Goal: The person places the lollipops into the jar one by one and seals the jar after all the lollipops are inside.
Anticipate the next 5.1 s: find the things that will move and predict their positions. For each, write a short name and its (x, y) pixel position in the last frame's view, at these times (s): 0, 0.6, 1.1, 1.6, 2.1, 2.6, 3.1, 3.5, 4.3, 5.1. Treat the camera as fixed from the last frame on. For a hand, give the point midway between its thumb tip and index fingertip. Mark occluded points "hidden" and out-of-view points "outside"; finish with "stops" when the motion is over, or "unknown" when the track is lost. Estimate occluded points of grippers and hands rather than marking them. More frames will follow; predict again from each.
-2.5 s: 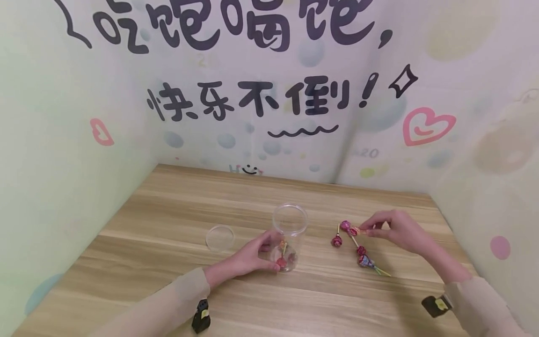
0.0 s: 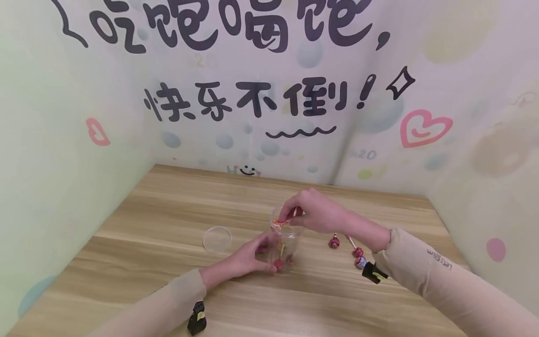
orange lollipop: (276, 227) (277, 227) (276, 224) (273, 257) stops
blue lollipop: (362, 263) (362, 263) (362, 263) (362, 263) (362, 263) (362, 263) (362, 263) (363, 262) (362, 261) (355, 236)
right hand: (283, 224) (283, 225) (282, 223) (287, 213) (317, 212) (355, 229) (369, 252) (367, 265) (368, 265) (364, 239)

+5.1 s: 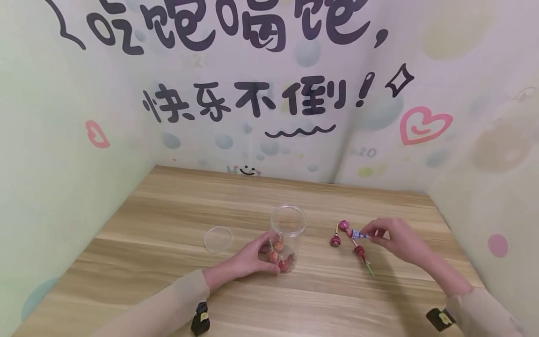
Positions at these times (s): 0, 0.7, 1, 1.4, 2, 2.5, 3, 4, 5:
blue lollipop: (355, 235) (339, 207) (323, 201) (300, 203) (280, 220) (278, 228) (278, 227) (290, 249) (290, 249)
right hand: (365, 238) (348, 209) (334, 202) (310, 201) (289, 215) (284, 222) (284, 222) (282, 219) (314, 204)

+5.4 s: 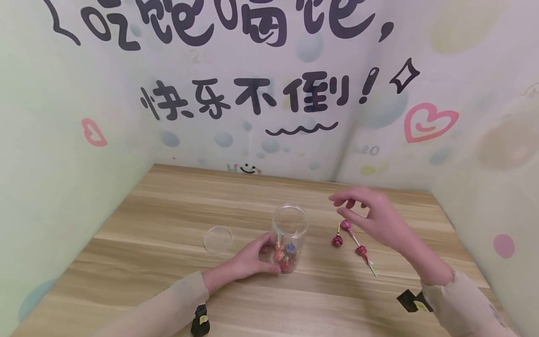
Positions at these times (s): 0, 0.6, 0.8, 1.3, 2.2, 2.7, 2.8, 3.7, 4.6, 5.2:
red lollipop with green stick: (361, 251) (361, 251) (361, 251) (361, 251) (361, 250) (360, 251) (360, 251) (358, 241) (340, 217) (323, 202)
right hand: (334, 206) (351, 228) (356, 235) (366, 247) (366, 261) (365, 259) (365, 259) (366, 245) (349, 218) (334, 203)

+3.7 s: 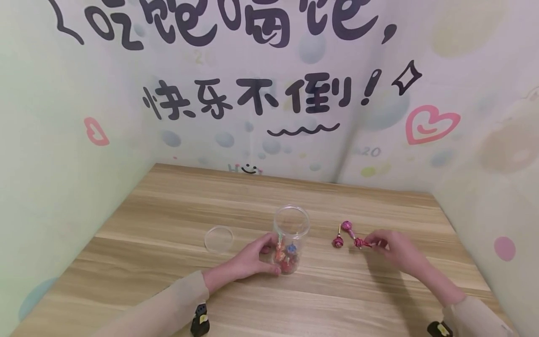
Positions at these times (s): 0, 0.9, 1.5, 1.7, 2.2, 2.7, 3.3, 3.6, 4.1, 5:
red lollipop with green stick: (359, 242) (341, 218) (325, 203) (319, 202) (304, 207) (291, 215) (283, 224) (279, 228) (280, 230) (279, 254)
right hand: (367, 247) (350, 219) (335, 204) (330, 202) (315, 205) (302, 213) (292, 221) (288, 225) stops

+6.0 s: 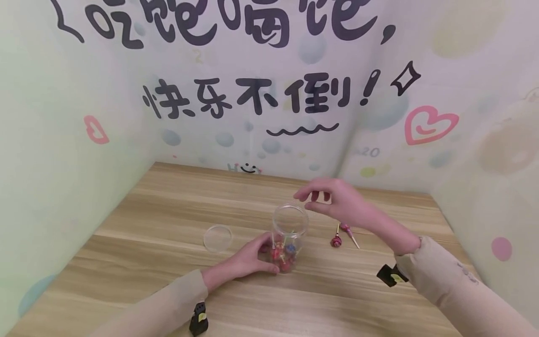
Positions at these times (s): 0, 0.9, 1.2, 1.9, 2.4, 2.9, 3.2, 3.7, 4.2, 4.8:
magenta lollipop: (344, 227) (344, 227) (344, 227) (344, 227) (344, 225) (344, 225) (343, 225) (343, 214) (331, 196) (306, 197)
right hand: (299, 202) (343, 207) (350, 214) (350, 229) (349, 235) (349, 231) (350, 229) (351, 216) (341, 199) (317, 197)

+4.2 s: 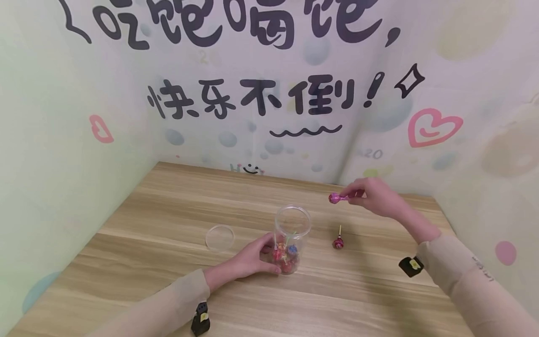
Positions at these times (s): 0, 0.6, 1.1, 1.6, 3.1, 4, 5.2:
magenta lollipop: (334, 198) (310, 198) (289, 214) (284, 224) (291, 257) stops
right hand: (344, 200) (320, 199) (299, 212) (294, 221) (287, 225) (321, 201) (338, 236)

